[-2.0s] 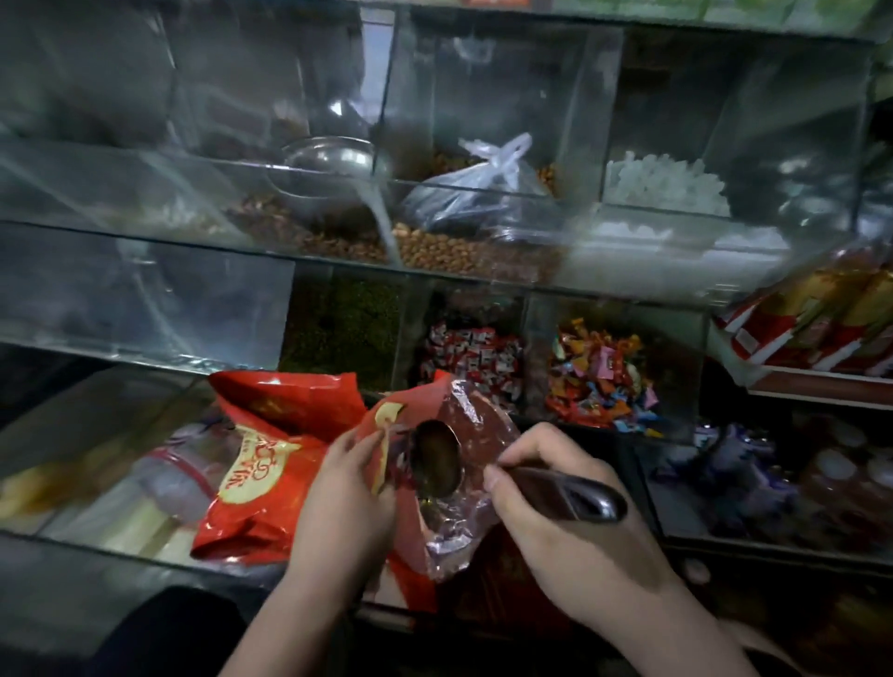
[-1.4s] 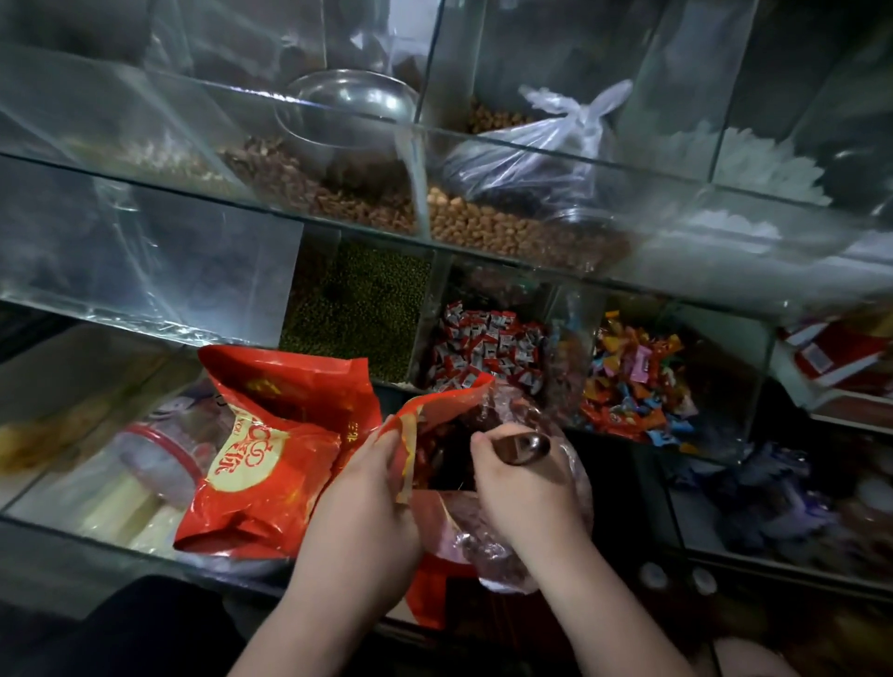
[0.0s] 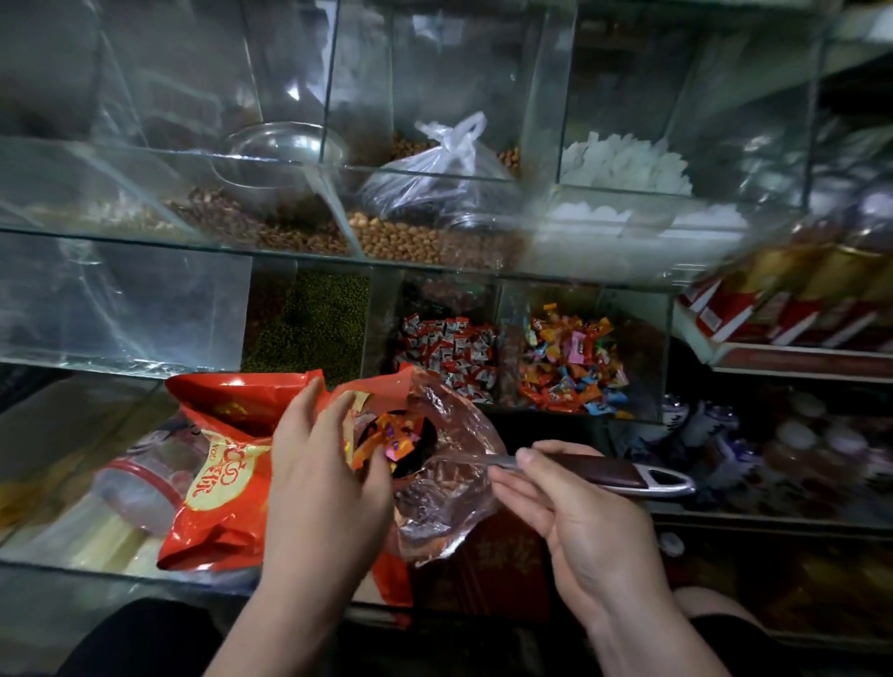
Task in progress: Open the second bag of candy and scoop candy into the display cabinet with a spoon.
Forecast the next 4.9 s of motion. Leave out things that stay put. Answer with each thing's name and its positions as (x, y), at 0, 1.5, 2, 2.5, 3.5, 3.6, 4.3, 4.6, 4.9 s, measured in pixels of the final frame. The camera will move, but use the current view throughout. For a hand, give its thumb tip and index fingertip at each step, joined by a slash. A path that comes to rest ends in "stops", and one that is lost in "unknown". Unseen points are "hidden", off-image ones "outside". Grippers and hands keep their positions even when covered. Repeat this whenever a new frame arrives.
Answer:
metal spoon with dark handle: (527, 465) (671, 394) (595, 428) (493, 474) (465, 481) (457, 473) (464, 436) (466, 454) (489, 454)
red candy bag with clear foil opening: (419, 468) (385, 438) (385, 438) (408, 467) (421, 474) (419, 474) (408, 466) (406, 478) (407, 470)
spoonful of wrapped candies: (391, 438) (607, 348) hidden hidden hidden hidden hidden hidden hidden
left hand: (383, 450)/(353, 387) (596, 343)/(579, 315) (565, 352)/(546, 320) (372, 481)/(348, 434) (376, 482)/(358, 393) (379, 488)/(361, 397) (374, 496)/(357, 394) (362, 491)/(333, 404) (377, 474)/(338, 396)
right hand: (518, 454)/(521, 450) (650, 386)/(642, 378) unknown

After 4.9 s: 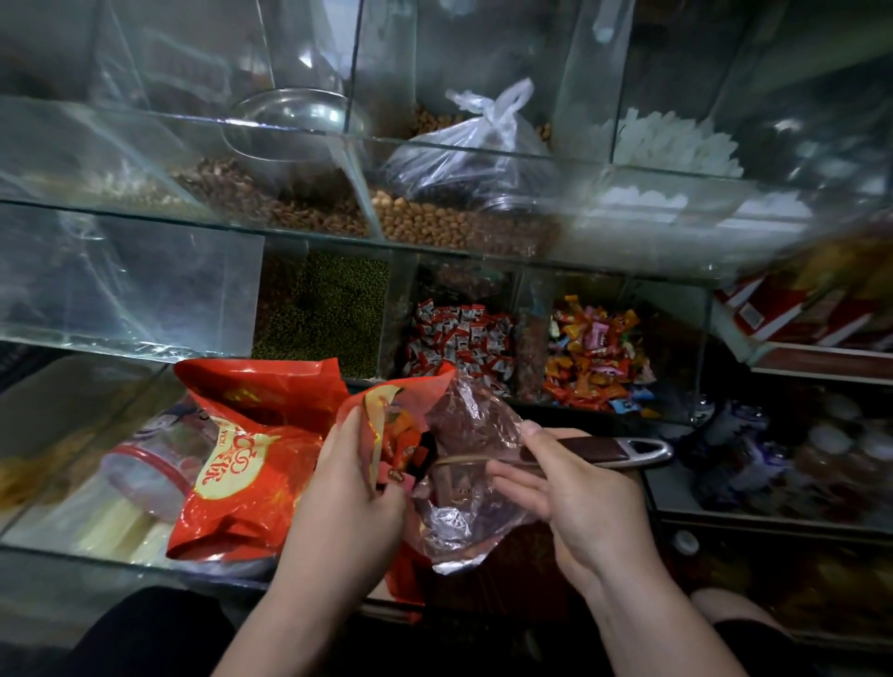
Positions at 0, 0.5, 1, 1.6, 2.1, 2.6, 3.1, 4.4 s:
metal spoon with dark handle: (519, 456) (623, 464) (749, 458) (760, 389) (770, 395) (604, 471) hidden (535, 476)
red candy bag with clear foil opening: (433, 472) (447, 441) (447, 441) (447, 441) (447, 441) (447, 441) (420, 465) (445, 490)
spoonful of wrapped candies: (400, 444) (470, 412) (549, 376) (657, 347) hidden hidden hidden hidden
left hand: (399, 473)/(358, 389) (485, 425)/(447, 361) (532, 380)/(513, 350) (649, 372)/(639, 328) (662, 374)/(630, 313) (372, 437)/(367, 402) (358, 487)/(364, 408) (368, 474)/(351, 389)
right hand: (519, 426)/(512, 430) (611, 446)/(617, 444) (697, 432)/(735, 437) (734, 383)/(745, 383) (759, 422)/(766, 419) (576, 477)/(553, 485) (447, 502)/(410, 486) (561, 447)/(541, 459)

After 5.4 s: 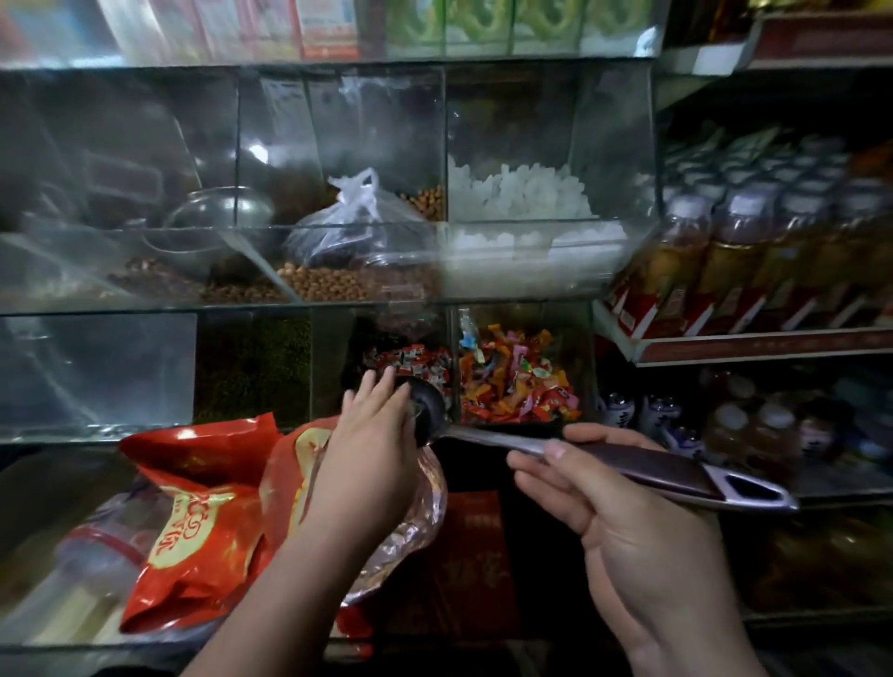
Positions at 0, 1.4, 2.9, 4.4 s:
metal spoon with dark handle: (558, 451) (397, 487) (465, 486) (416, 487)
red candy bag with clear foil opening: (342, 510) (342, 510) (420, 479) (377, 497)
left hand: (407, 404)/(405, 370) (273, 534)/(190, 527) (375, 543)/(378, 512) (347, 520)/(350, 526)
right hand: (545, 444)/(557, 434) (384, 497)/(396, 494) (460, 458)/(451, 467) (392, 475)/(395, 497)

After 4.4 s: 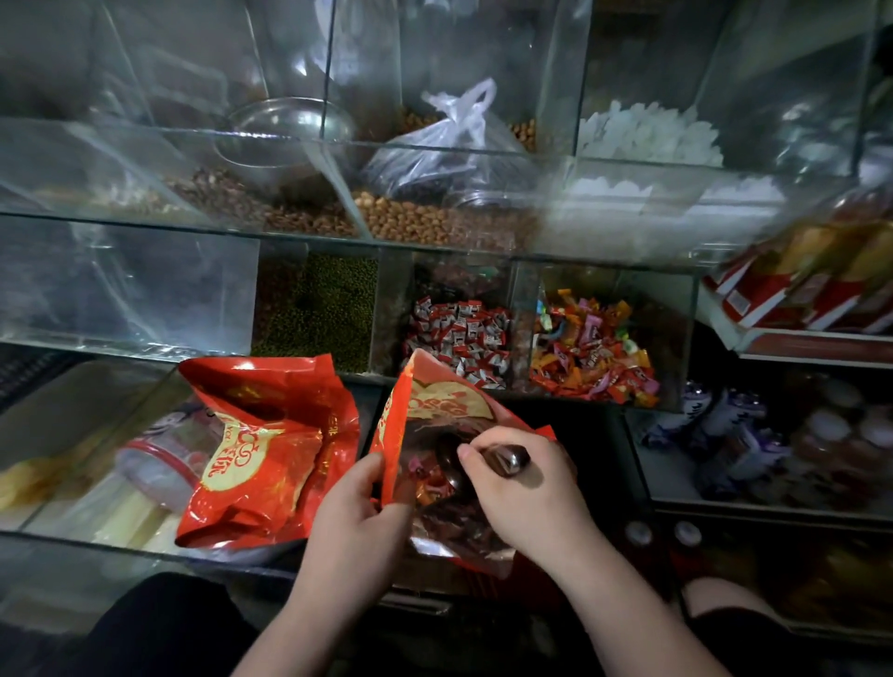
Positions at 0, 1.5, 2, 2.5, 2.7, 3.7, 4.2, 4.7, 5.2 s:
metal spoon with dark handle: (488, 456) (598, 461) (676, 476) (773, 446) (821, 399) (767, 394) (872, 539) (566, 521) (498, 501)
red candy bag with clear foil opening: (446, 461) (503, 488) (503, 488) (503, 488) (503, 488) (503, 488) (503, 546) (480, 513) (503, 476)
spoonful of wrapped candies: hidden (443, 459) (496, 428) (521, 369) (596, 314) hidden hidden hidden hidden
left hand: (412, 480)/(418, 487) (451, 459)/(453, 438) (513, 429)/(477, 384) (507, 381)/(486, 341) (581, 325)/(565, 288) (612, 320)/(588, 293) (459, 488)/(445, 394) (458, 409)/(451, 377) (430, 482)/(429, 404)
right hand: (462, 440)/(464, 463) (602, 438)/(604, 441) (651, 463)/(686, 458) (816, 409)/(732, 421) (866, 354)/(815, 376) (767, 371)/(733, 399) outside/(805, 566) (512, 517)/(503, 518) (492, 506)/(482, 484)

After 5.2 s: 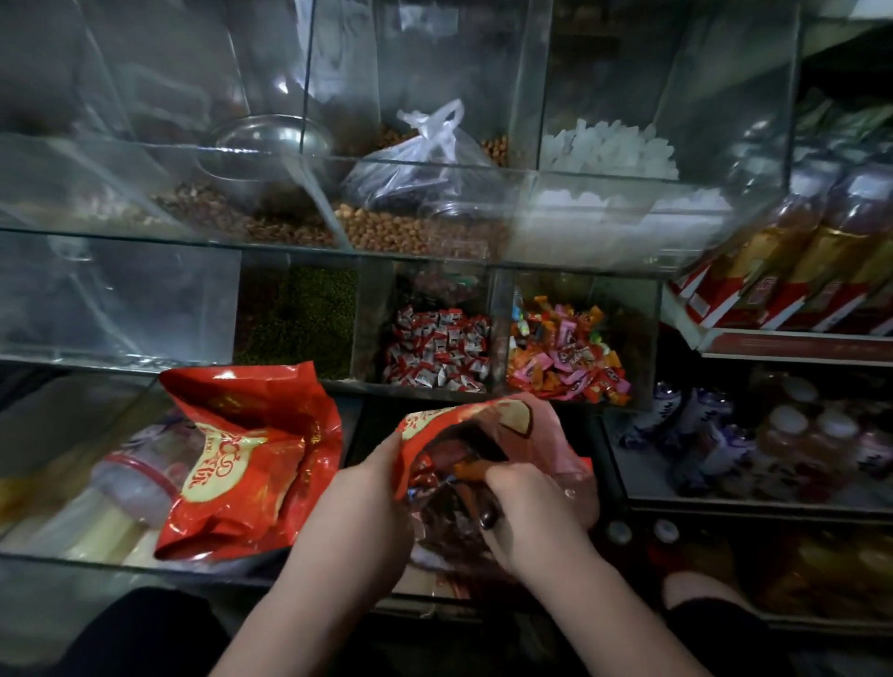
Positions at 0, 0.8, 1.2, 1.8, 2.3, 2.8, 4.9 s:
metal spoon with dark handle: (477, 500) (480, 449) (480, 456) (517, 443) (608, 458) (708, 462) (584, 542)
red candy bag with clear foil opening: (481, 475) (453, 461) (442, 472) (430, 444) (465, 438) (465, 438) (471, 469)
spoonful of wrapped candies: hidden hidden hidden (390, 434) (466, 413) (514, 395) hidden
left hand: (410, 480)/(407, 406) (377, 496)/(388, 423) (371, 503)/(378, 429) (356, 468)/(342, 396) (491, 427)/(469, 381) (505, 396)/(483, 360) (374, 409)/(380, 435)
right hand: (471, 505)/(462, 484) (454, 432)/(447, 442) (458, 439)/(458, 433) (521, 410)/(514, 420) (599, 443)/(600, 440) (662, 447)/(695, 443) (587, 586)/(566, 633)

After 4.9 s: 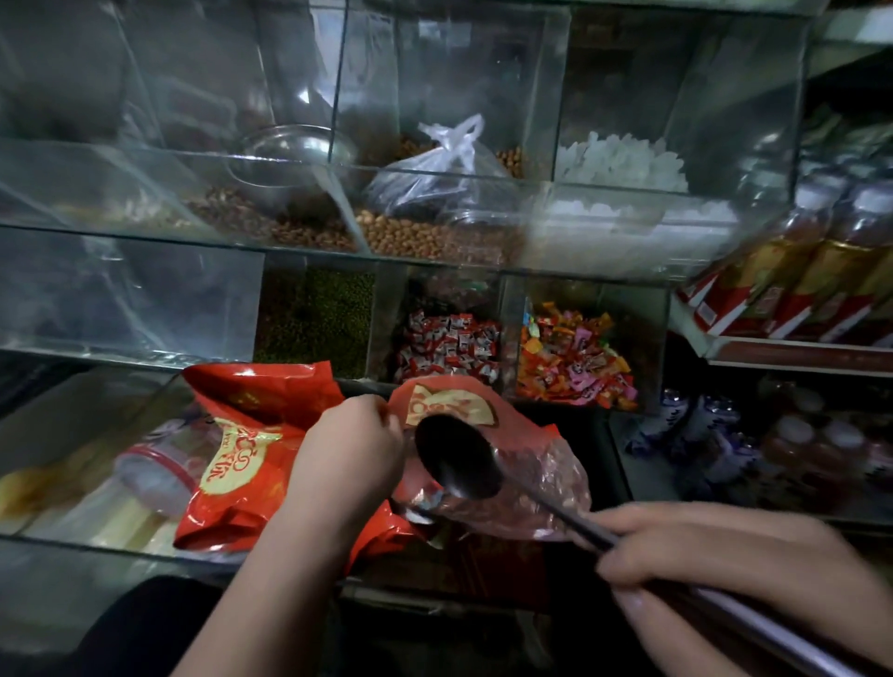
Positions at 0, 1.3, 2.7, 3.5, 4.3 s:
metal spoon with dark handle: (593, 533) (480, 470) (471, 462) (620, 460) (817, 444)
red candy bag with clear foil opening: (481, 468) (457, 467) (459, 499) (480, 449) (480, 449)
left hand: (392, 406)/(397, 431) (385, 440)/(394, 443) (380, 442)/(377, 457) (494, 439)/(473, 389) (567, 394)/(544, 348)
right hand: (596, 576)/(577, 615) (470, 466)/(461, 472) (463, 463)/(450, 466) (609, 435)/(609, 440) (806, 449)/(794, 425)

